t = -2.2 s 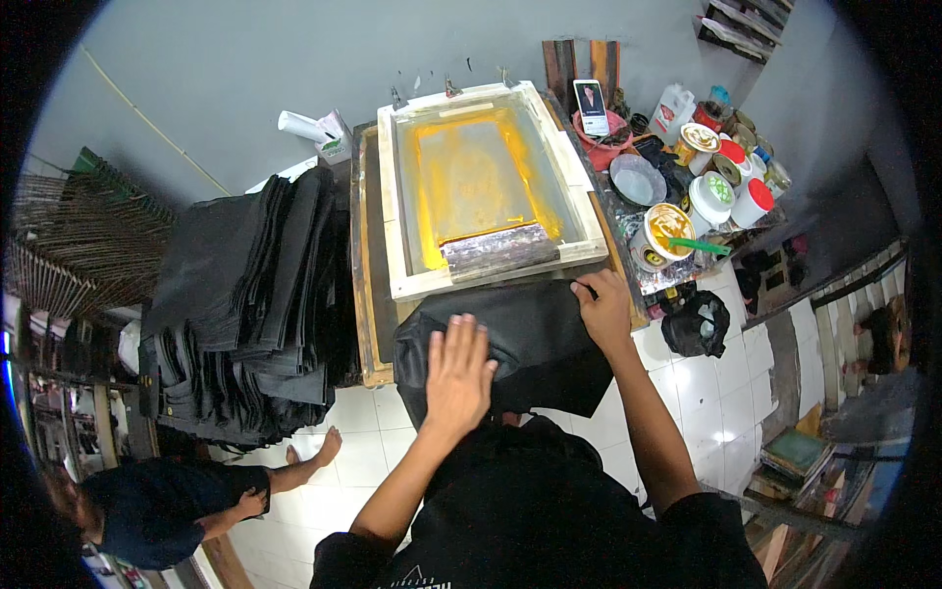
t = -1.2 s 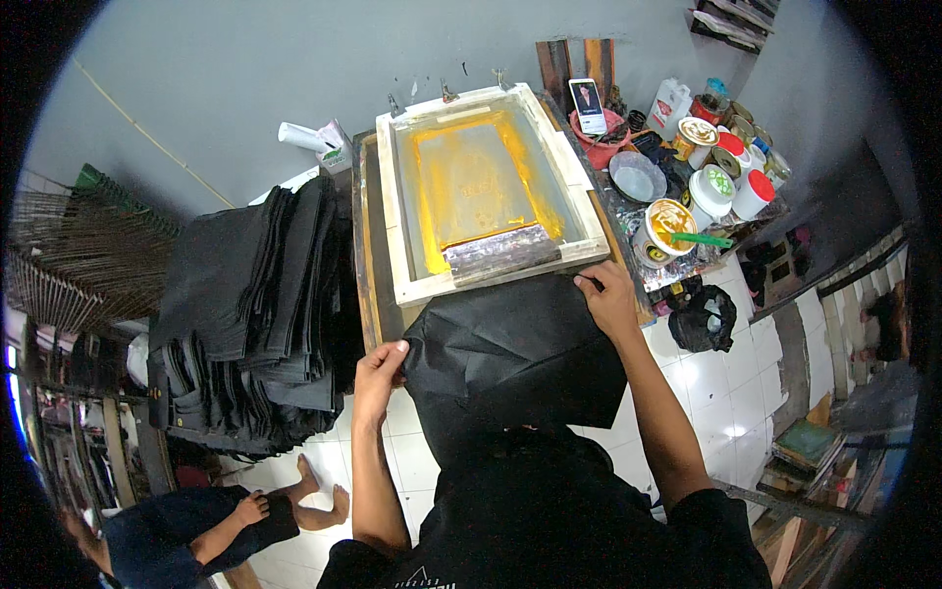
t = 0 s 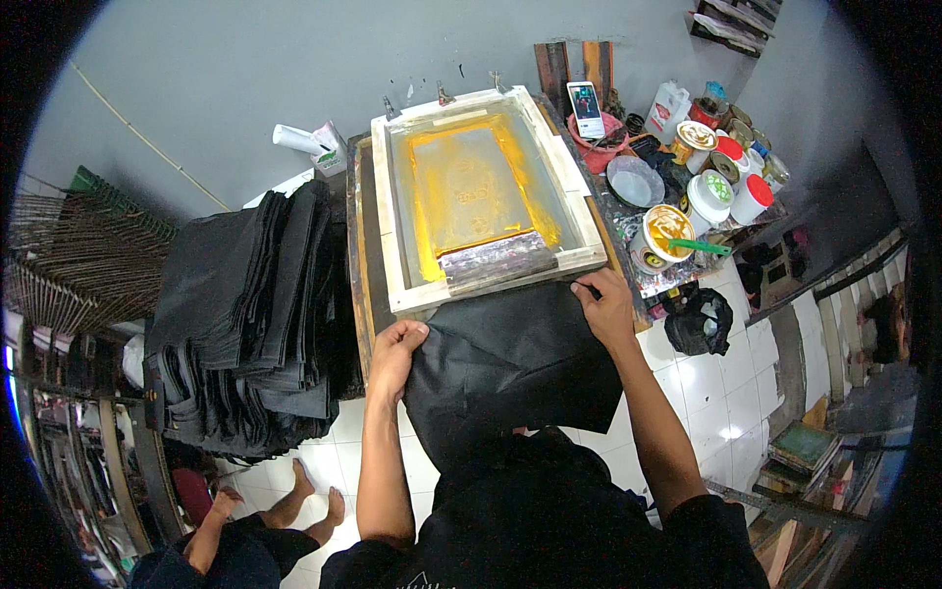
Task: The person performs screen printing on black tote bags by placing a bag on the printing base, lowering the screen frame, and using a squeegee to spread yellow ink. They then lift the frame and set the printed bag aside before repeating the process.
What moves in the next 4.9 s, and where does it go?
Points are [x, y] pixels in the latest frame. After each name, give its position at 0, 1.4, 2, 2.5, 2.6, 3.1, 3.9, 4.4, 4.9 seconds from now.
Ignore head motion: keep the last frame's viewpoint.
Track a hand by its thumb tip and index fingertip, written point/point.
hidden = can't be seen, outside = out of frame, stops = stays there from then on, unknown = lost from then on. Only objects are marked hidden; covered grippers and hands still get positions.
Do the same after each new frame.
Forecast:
left hand: [424, 325]/[428, 332] [383, 338]/[388, 355] [413, 353]/[423, 352] [415, 358]/[416, 361] [413, 351]/[419, 356] [417, 337]/[417, 337] [429, 334]/[424, 337] [423, 357]/[411, 355] [493, 355]/[472, 317]

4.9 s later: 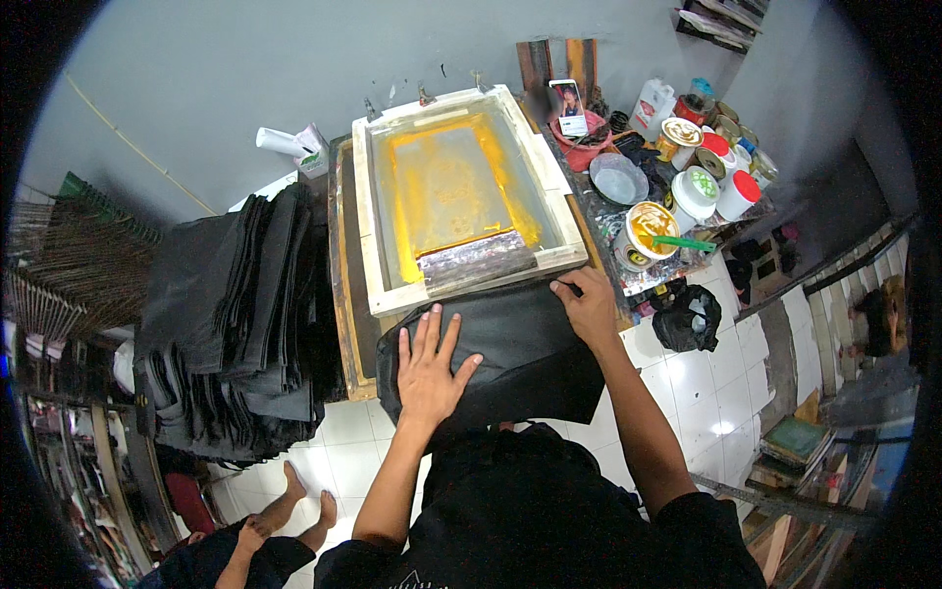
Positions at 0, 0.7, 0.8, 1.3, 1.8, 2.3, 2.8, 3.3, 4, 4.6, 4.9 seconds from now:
left hand: [474, 355]/[453, 316] [450, 359]/[441, 326] [423, 361]/[416, 341] [384, 356]/[385, 362] [378, 352]/[375, 356] [387, 354]/[381, 349] [383, 332]/[391, 341] [386, 327]/[378, 345] [505, 353]/[470, 308] [498, 348]/[461, 302] [486, 346]/[459, 305]
right hand: [557, 285]/[565, 282] [556, 286]/[565, 281] [556, 286]/[565, 281] [557, 285]/[566, 282] [556, 286]/[565, 282] [554, 286]/[564, 280] [555, 284]/[564, 281] [554, 281]/[563, 281] [553, 287]/[562, 286] [500, 344]/[518, 304] [516, 347]/[529, 304]

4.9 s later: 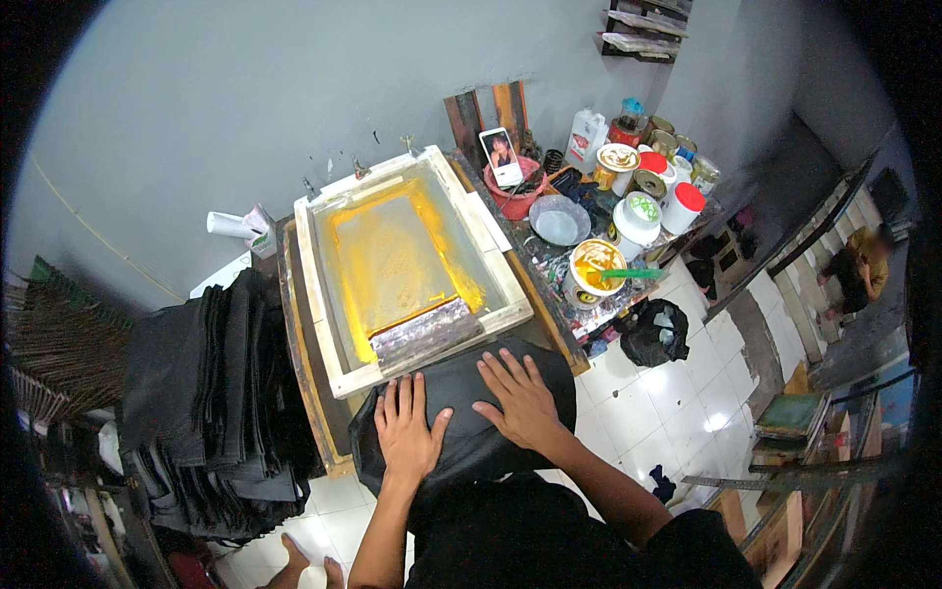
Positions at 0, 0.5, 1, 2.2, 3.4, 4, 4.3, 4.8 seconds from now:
black tote bag: [464, 420] [464, 416] [463, 419] [460, 414] [456, 413] [474, 396] [470, 363] [481, 345]
left hand: [449, 411]/[416, 376] [448, 410]/[418, 374] [446, 412]/[418, 376] [444, 424]/[423, 385] [364, 451]/[354, 455] [352, 412]/[358, 403] [320, 368]/[320, 349] [371, 389]/[345, 342]
right hand: [477, 407]/[484, 364] [447, 418]/[454, 376] [498, 377]/[509, 339] [436, 415]/[437, 380] [543, 382]/[551, 369] [582, 330]/[579, 323] [584, 310]/[574, 298] [580, 261]/[570, 260]

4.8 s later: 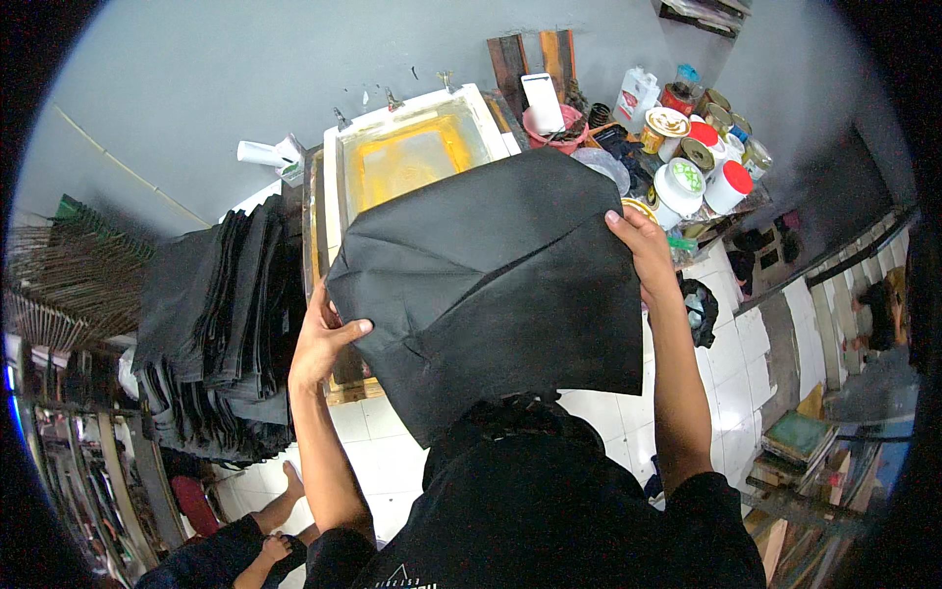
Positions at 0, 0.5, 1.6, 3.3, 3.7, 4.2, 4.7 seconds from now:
black tote bag: [490, 287] [470, 307] [501, 319] [510, 324] [536, 304] [527, 368] [526, 335]
left hand: [372, 319]/[354, 269] [336, 325]/[329, 295] [391, 374]/[386, 373] [411, 396]/[409, 391] [434, 397]/[430, 389] [440, 404]/[444, 390] [422, 380]/[421, 369]
right hand: [608, 216]/[598, 214] [600, 294]/[598, 259] [625, 300]/[623, 278] [629, 303]/[622, 289] [494, 367]/[468, 325] [528, 331]/[533, 322] [526, 269]/[510, 247]

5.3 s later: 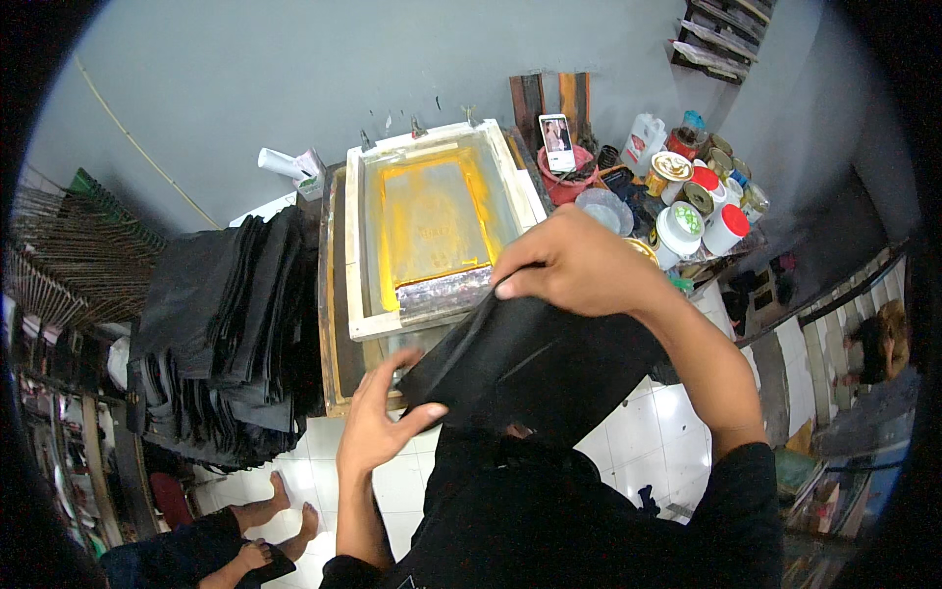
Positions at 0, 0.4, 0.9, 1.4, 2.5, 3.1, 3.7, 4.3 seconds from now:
black tote bag: [533, 364] [508, 364] [523, 332] [622, 383] [391, 437] [401, 428] [455, 307] [433, 302]
wooden screen printing frame: [440, 224] [440, 224] [440, 224] [440, 224] [444, 212] [435, 158] [413, 108] [405, 96]
ink-stained squeegee: [449, 296] [449, 296] [449, 296] [449, 296] [449, 296] [423, 186] [389, 61] [393, 51]
left hand: [437, 392]/[417, 361] [407, 376]/[412, 359] [460, 389]/[478, 357] [608, 389]/[628, 387] [350, 410]/[370, 389] [352, 402]/[369, 363] [319, 271]/[332, 253] [463, 267]/[443, 229]
right hand: [507, 290]/[497, 276] [502, 325]/[507, 262] [547, 400]/[613, 319] [678, 405]/[681, 389] [516, 316]/[530, 259] [525, 224]/[533, 169] [502, 88]/[509, 45] [509, 74]/[516, 38]

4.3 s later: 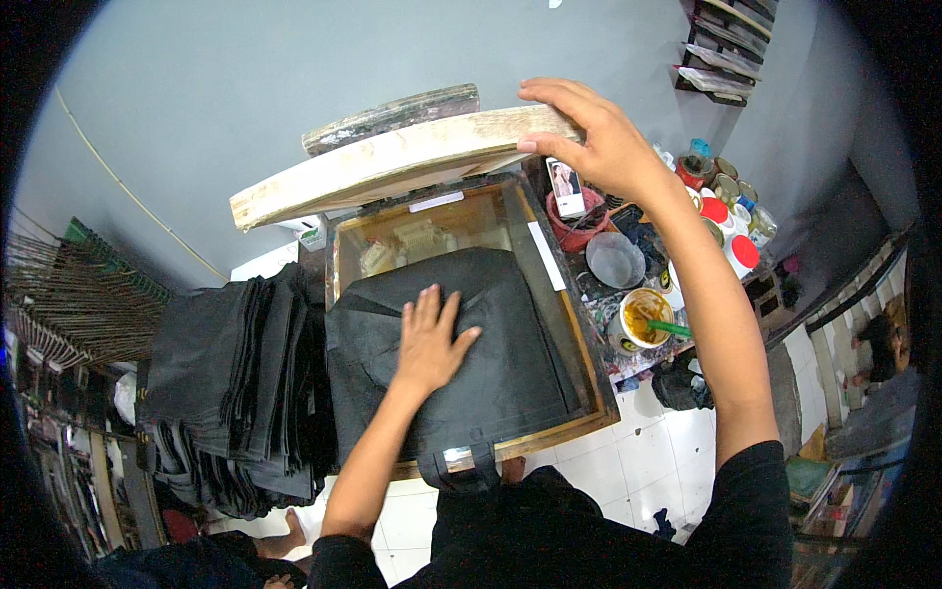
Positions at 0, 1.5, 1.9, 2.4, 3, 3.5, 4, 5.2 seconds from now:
black tote bag: [446, 361] [451, 321] [443, 318] [448, 320] [447, 315] [456, 324] stops
wooden screen printing frame: [408, 165] [447, 143] [450, 136] [442, 135] [444, 143] [443, 200] [447, 283] [440, 284]
ink-stained squeegee: [391, 119] [394, 113] [391, 110] [388, 110] [388, 120] [409, 208] [463, 362] [473, 377]
left hand: [476, 332]/[454, 293] [516, 238]/[472, 209] [516, 239]/[461, 205] [519, 236]/[463, 209] [510, 214]/[471, 193] [356, 311]/[377, 309] [312, 379]/[311, 375] [378, 362]/[353, 344]
right hand: [524, 144]/[529, 96] [520, 151]/[519, 90] [513, 142]/[522, 91] [515, 143]/[515, 83] [518, 153]/[517, 89] [540, 242]/[544, 176] [542, 383]/[542, 340] [495, 378]/[485, 361]

